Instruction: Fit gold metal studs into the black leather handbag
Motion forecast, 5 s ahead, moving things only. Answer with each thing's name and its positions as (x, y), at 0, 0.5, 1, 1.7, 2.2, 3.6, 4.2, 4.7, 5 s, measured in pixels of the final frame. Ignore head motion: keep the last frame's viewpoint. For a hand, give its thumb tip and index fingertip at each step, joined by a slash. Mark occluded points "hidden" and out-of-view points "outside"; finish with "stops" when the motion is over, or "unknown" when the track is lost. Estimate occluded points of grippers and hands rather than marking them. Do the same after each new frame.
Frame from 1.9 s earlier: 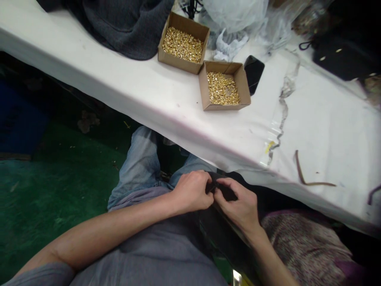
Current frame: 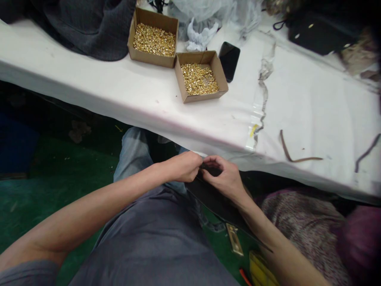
black leather handbag: (220, 203) (215, 199) (214, 195) (215, 200) (217, 204) (218, 207) (219, 206) (219, 210) (220, 214)
left hand: (198, 169)/(198, 173) (190, 166)/(190, 168) (187, 165)/(186, 172) (188, 169)/(186, 174) (187, 174)/(183, 177) (190, 173)/(190, 178) (191, 178)/(192, 180) (190, 180)/(190, 182) (191, 185)/(186, 187)
right hand: (204, 171)/(204, 163) (200, 167)/(197, 160) (195, 169)/(192, 161) (196, 171)/(194, 163) (195, 176)/(193, 168) (198, 178)/(194, 170) (197, 179)/(195, 172) (197, 182)/(195, 174) (197, 184)/(194, 177)

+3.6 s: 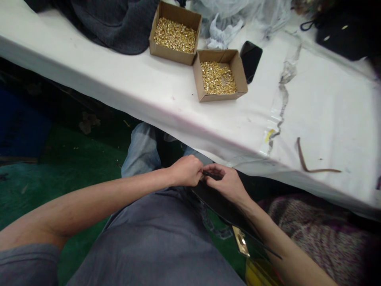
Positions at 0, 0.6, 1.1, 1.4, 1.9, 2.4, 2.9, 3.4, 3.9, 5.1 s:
black leather handbag: (226, 209) (228, 208) (228, 212) (229, 216) (231, 226) (221, 224) (223, 216) (222, 215) (221, 219) (227, 220)
left hand: (199, 173)/(198, 177) (200, 177)/(201, 180) (199, 180)/(198, 181) (200, 184)/(195, 187) (205, 193)/(204, 191) (195, 186)/(192, 192) (196, 180)/(195, 187) (197, 183)/(196, 190) (196, 183)/(194, 189) (200, 185)/(195, 191)
right hand: (207, 178)/(203, 171) (206, 179)/(204, 172) (206, 182)/(204, 174) (206, 184)/(203, 177) (208, 183)/(204, 176) (205, 186)/(199, 179) (204, 183)/(202, 176) (207, 183)/(203, 187) (204, 184)/(199, 182) (204, 185)/(203, 188)

